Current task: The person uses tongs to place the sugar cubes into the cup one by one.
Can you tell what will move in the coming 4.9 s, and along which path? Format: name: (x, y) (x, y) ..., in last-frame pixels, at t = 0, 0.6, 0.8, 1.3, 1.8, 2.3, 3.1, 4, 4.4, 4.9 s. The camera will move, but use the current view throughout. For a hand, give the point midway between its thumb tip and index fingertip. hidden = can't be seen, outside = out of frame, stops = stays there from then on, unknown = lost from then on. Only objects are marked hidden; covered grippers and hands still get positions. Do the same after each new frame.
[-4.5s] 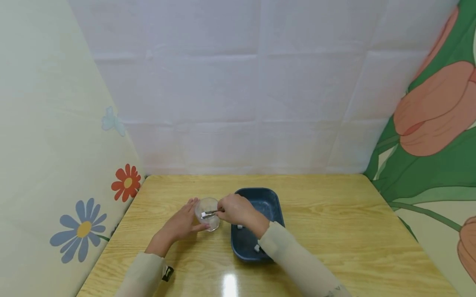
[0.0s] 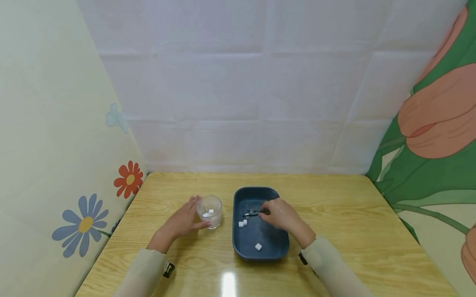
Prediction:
metal tongs: (257, 213) (257, 214) (256, 214) (257, 214) (255, 213) (256, 208) (253, 201) (239, 198) (230, 200) (223, 206)
white sugar cube: (247, 214) (247, 214) (247, 215) (246, 215) (244, 213) (245, 208) (241, 201) (225, 197) (217, 200) (210, 206)
right hand: (261, 217) (262, 218) (262, 218) (261, 219) (261, 218) (262, 213) (259, 206) (244, 203) (234, 205) (227, 210)

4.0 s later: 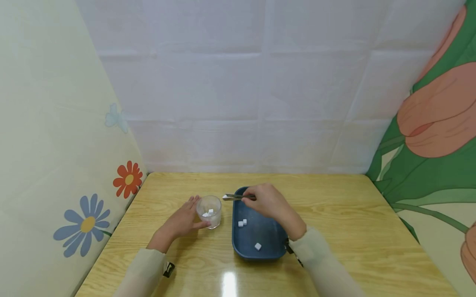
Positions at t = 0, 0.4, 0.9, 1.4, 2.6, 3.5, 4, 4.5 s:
metal tongs: (238, 197) (229, 200) (222, 205) (218, 207) (214, 211) (220, 203) (231, 196) (245, 194)
white sugar cube: (225, 196) (216, 200) (209, 206) (205, 208) (204, 213) hidden hidden hidden
right hand: (243, 202) (234, 204) (227, 209) (222, 212) (218, 216) (225, 208) (236, 201) (250, 200)

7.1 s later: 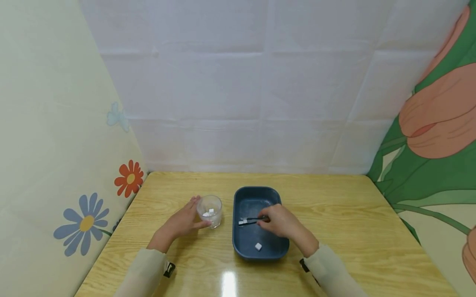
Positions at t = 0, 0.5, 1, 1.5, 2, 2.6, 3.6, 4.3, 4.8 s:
metal tongs: (253, 219) (253, 221) (253, 220) (252, 221) (252, 219) (252, 211) (243, 201) (231, 199) (224, 202)
white sugar cube: (241, 223) (241, 223) (241, 223) (241, 224) (241, 222) (239, 212) (230, 202) (218, 201) (211, 204)
right hand: (259, 225) (258, 225) (257, 225) (257, 226) (258, 223) (258, 215) (249, 205) (237, 204) (229, 207)

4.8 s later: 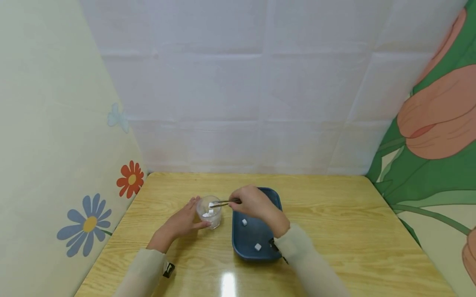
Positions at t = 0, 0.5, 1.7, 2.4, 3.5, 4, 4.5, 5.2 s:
metal tongs: (224, 203) (220, 208) (218, 210) (224, 204) (244, 200) (250, 203) (254, 208) (256, 216)
white sugar cube: (211, 205) (208, 210) (207, 213) hidden hidden hidden hidden hidden
right hand: (229, 207) (225, 211) (224, 213) (228, 209) (250, 205) (257, 207) (260, 213) (261, 220)

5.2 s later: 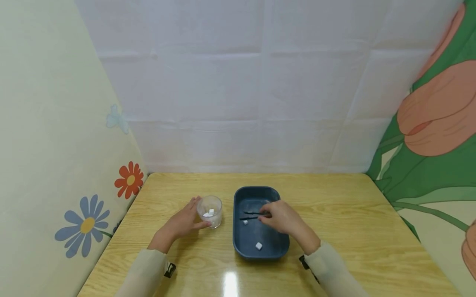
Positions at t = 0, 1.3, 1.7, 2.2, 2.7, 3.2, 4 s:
metal tongs: (255, 215) (255, 220) (255, 220) (256, 220) (255, 218) (255, 215) (251, 206)
white sugar cube: (245, 222) (245, 222) (245, 221) (245, 220) (244, 217) (244, 214) (239, 205)

